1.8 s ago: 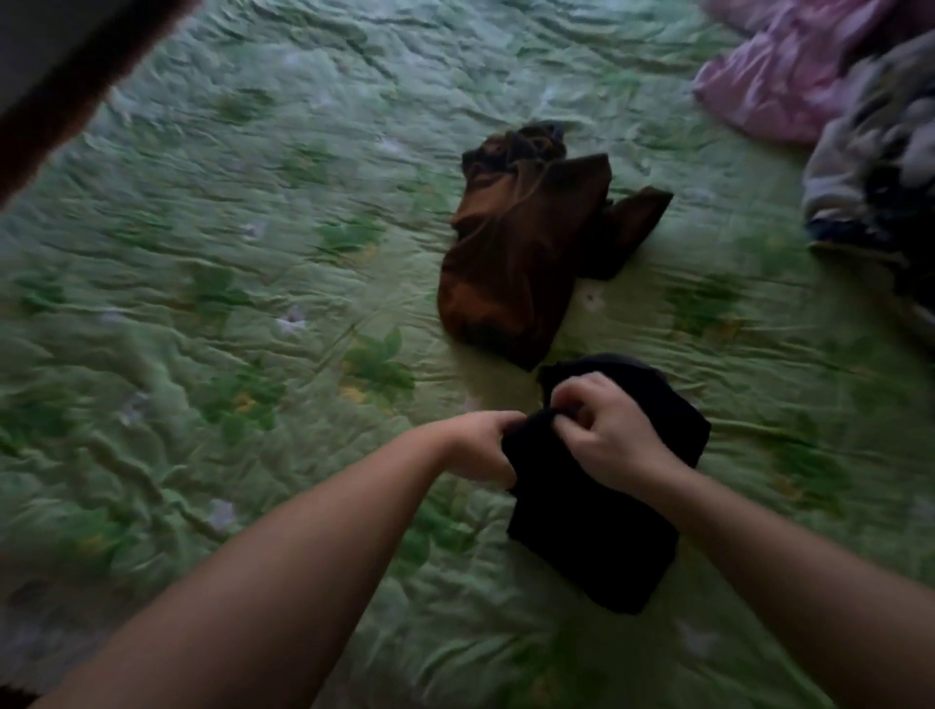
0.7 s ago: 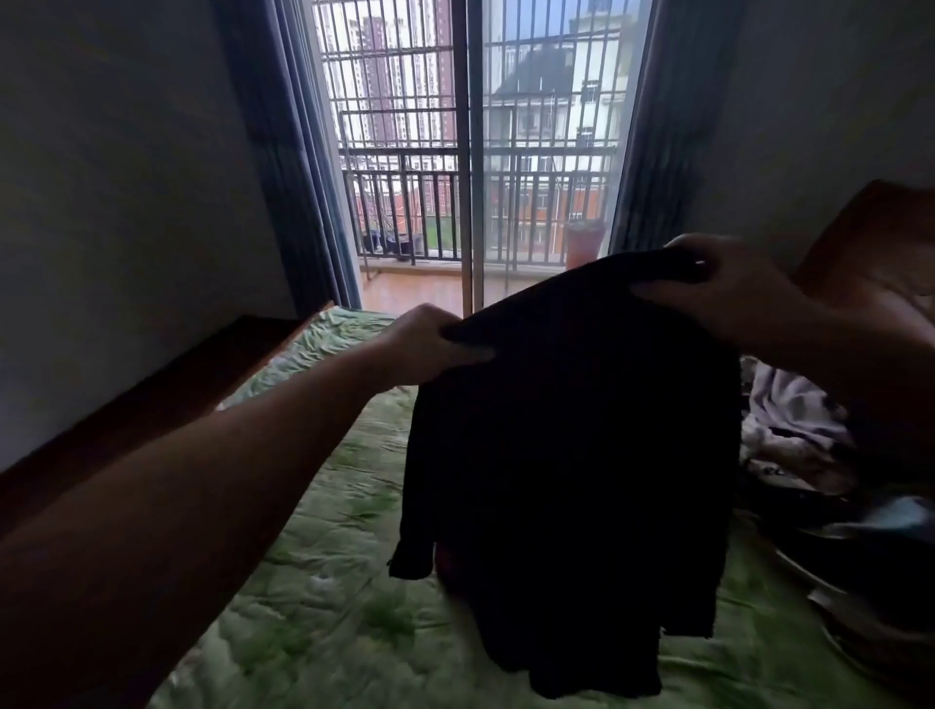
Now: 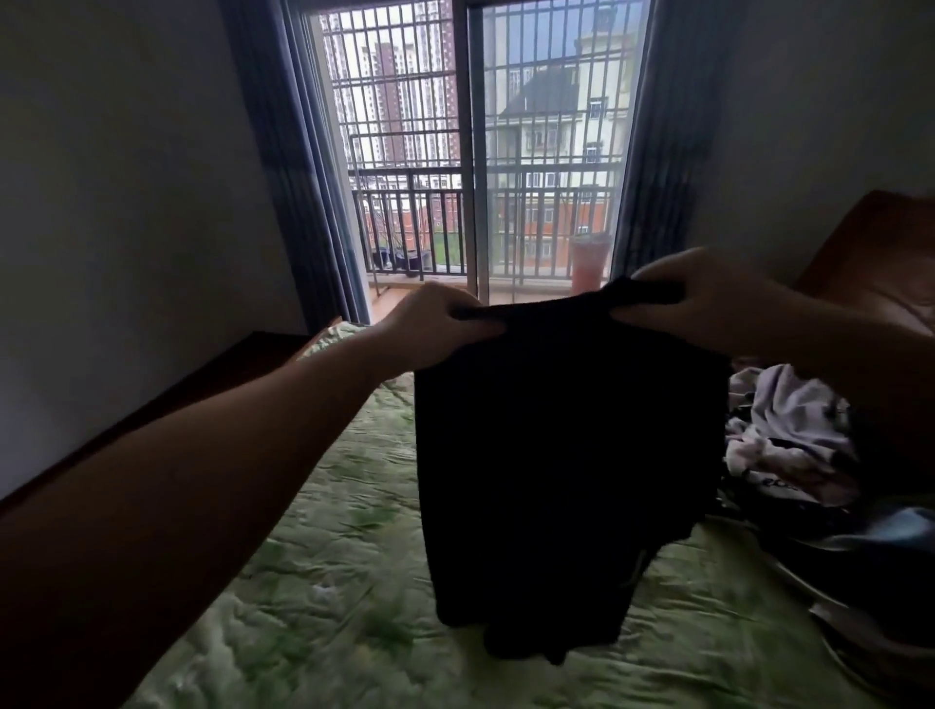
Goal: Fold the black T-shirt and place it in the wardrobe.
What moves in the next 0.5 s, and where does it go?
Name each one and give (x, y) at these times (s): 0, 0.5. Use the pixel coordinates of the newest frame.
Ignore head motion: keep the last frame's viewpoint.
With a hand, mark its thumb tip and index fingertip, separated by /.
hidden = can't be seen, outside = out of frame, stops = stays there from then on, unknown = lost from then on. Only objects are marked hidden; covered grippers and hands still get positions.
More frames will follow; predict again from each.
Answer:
black and grey T-shirt: (562, 460) (453, 450)
left hand: (502, 326)/(493, 331) (370, 342)/(356, 342)
right hand: (610, 309)/(612, 315) (501, 307)/(510, 319)

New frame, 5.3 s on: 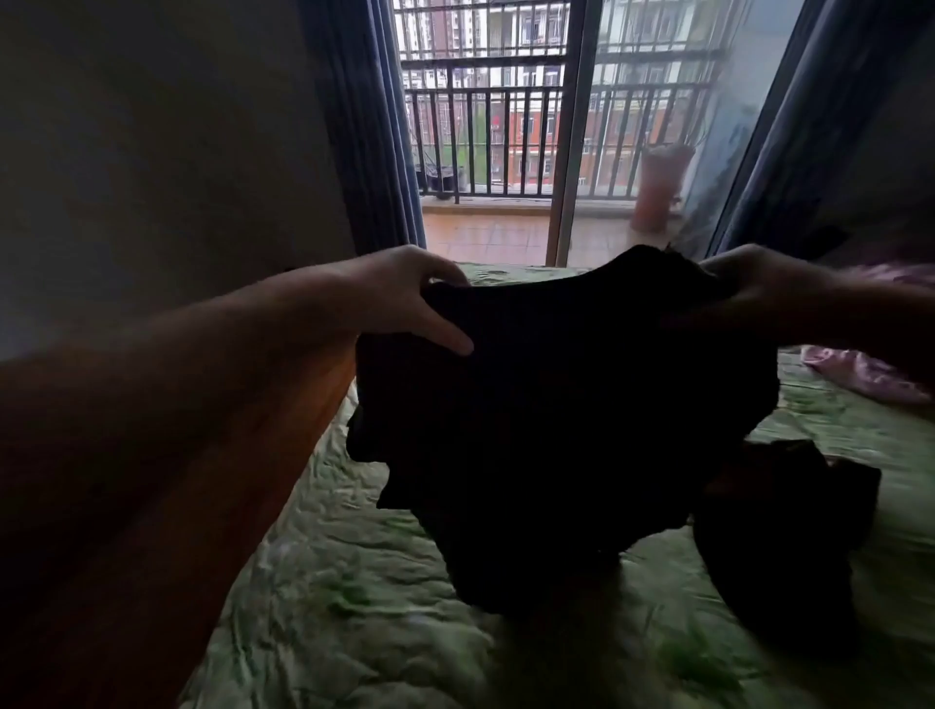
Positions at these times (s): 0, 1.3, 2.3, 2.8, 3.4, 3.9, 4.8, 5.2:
black and grey T-shirt: (562, 417) (536, 290) (536, 581) (535, 574) (532, 582) (528, 532) (531, 520) (528, 515)
left hand: (469, 349)/(473, 311) (466, 224)/(460, 225) outside outside (426, 652)/(414, 635) (420, 609)/(419, 594) (480, 643)/(477, 609) (468, 617)/(474, 616)
right hand: (660, 324)/(654, 323) (719, 236)/(718, 240) outside outside (624, 679)/(635, 667) (642, 627)/(634, 603) (570, 659)/(562, 606) (588, 629)/(576, 612)

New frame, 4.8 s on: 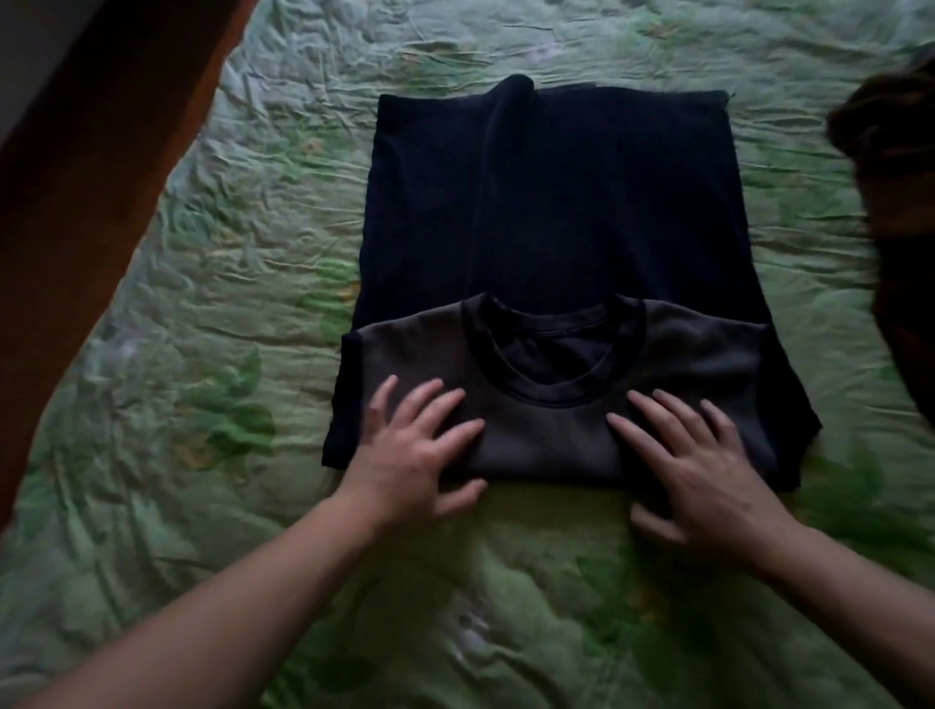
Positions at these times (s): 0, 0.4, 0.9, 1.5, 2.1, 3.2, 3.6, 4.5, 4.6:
black and grey T-shirt: (562, 292) (560, 283) (570, 439) (567, 452) (575, 409) (567, 434) (571, 529) (568, 546) (568, 551)
left hand: (474, 489)/(470, 432) (450, 456)/(463, 447) (440, 632)/(456, 616) (423, 321)/(410, 293) (390, 253)/(372, 254) (458, 287)/(456, 267) (407, 437)/(428, 421) (440, 498)/(462, 473) (446, 488)/(460, 472)
right hand: (633, 509)/(618, 425) (676, 471)/(645, 437) (638, 700)/(614, 669) (691, 345)/(696, 331) (754, 254)/(777, 257) (627, 278)/(627, 256) (635, 471)/(635, 444) (691, 521)/(691, 496) (693, 530)/(707, 511)

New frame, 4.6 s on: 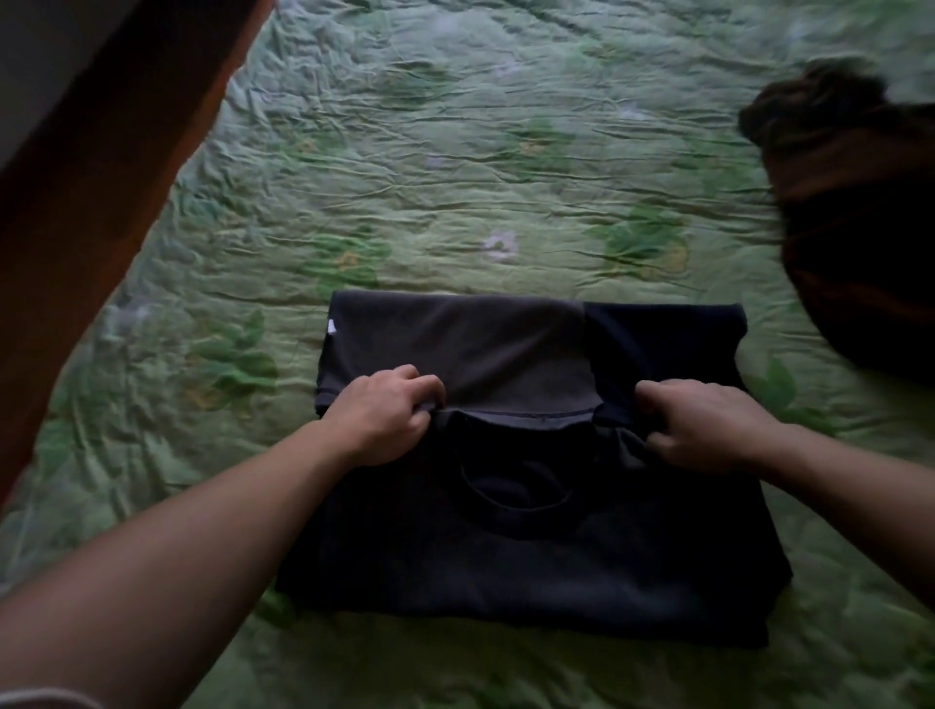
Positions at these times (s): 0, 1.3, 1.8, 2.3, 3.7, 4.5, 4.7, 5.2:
black and grey T-shirt: (538, 465) (540, 435) (534, 438) (537, 456) (553, 391) (541, 350) (543, 348) (536, 358)
left hand: (430, 407)/(441, 399) (525, 292)/(503, 298) (432, 286)/(412, 290) (469, 360)/(481, 342) (374, 411)/(372, 394) (391, 285)/(381, 288) (408, 274)/(394, 259) (484, 344)/(475, 301)
right hand: (640, 431)/(650, 413) (543, 287)/(568, 302) (599, 277)/(620, 289) (516, 412)/(514, 366) (684, 388)/(680, 383) (661, 287)/(672, 296) (653, 283)/(670, 276) (563, 356)/(569, 315)

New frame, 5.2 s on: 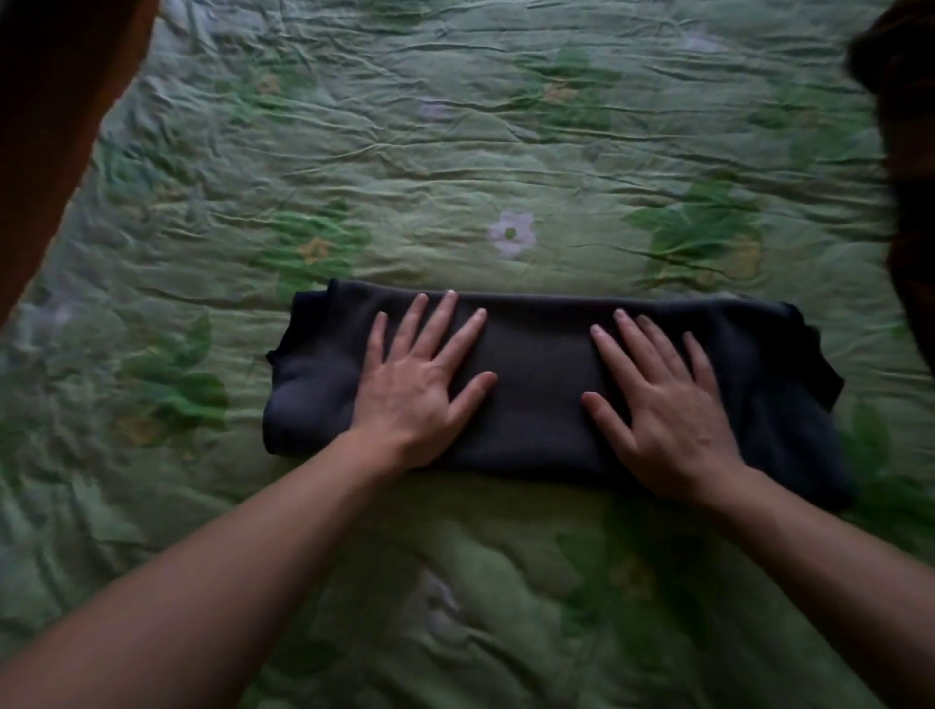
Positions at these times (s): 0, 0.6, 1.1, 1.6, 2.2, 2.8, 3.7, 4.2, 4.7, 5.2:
black and grey T-shirt: (552, 387) (552, 387) (569, 398) (577, 390) (695, 380) (727, 402) (670, 400) (716, 403) (826, 392) (774, 397)
left hand: (486, 376)/(477, 312) (482, 403)/(480, 340) (339, 385)/(275, 346) (417, 382)/(421, 386) (759, 396)/(705, 343) (748, 411)/(778, 382) (661, 415)/(606, 324) (681, 404)/(622, 360) outside/(840, 342) (877, 452)/(744, 383)
right hand: (587, 394)/(596, 334) (568, 423)/(582, 359) (453, 415)/(474, 357) (510, 323)/(532, 292) (759, 333)/(637, 338) (769, 391)/(766, 387) (704, 400)/(712, 324) (676, 367)/(664, 316) (859, 361)/(771, 365) (830, 383)/(811, 393)

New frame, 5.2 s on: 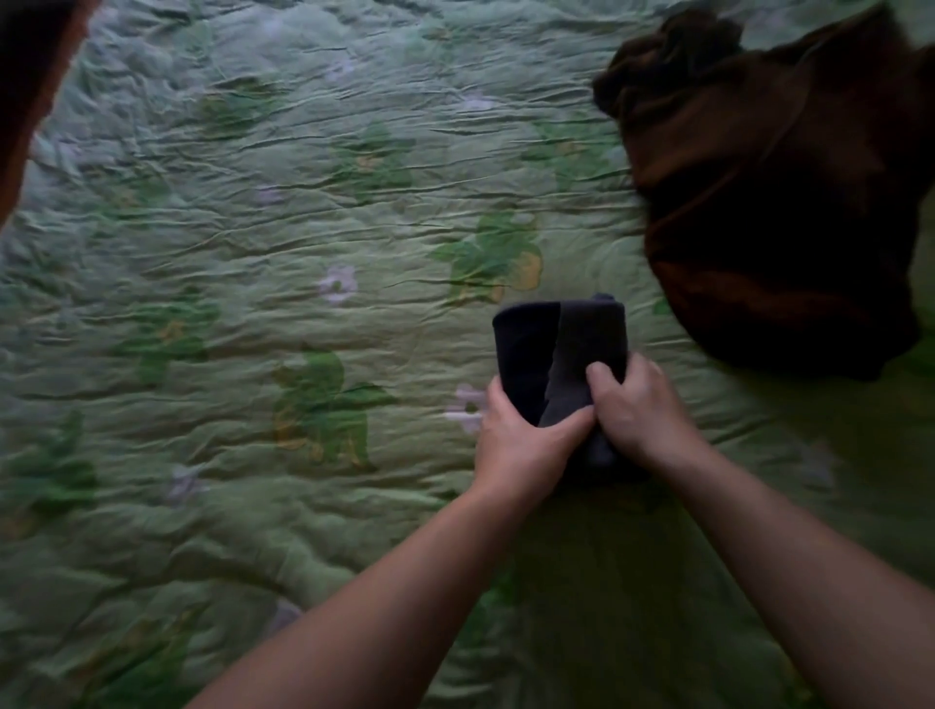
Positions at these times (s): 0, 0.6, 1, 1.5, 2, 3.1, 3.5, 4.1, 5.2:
black and grey T-shirt: (565, 380) (637, 402) outside hidden hidden hidden hidden hidden hidden
left hand: (608, 410)/(533, 374) (657, 453)/(628, 443) unknown
right hand: (589, 360)/(602, 370) (644, 349)/(619, 368) outside unknown

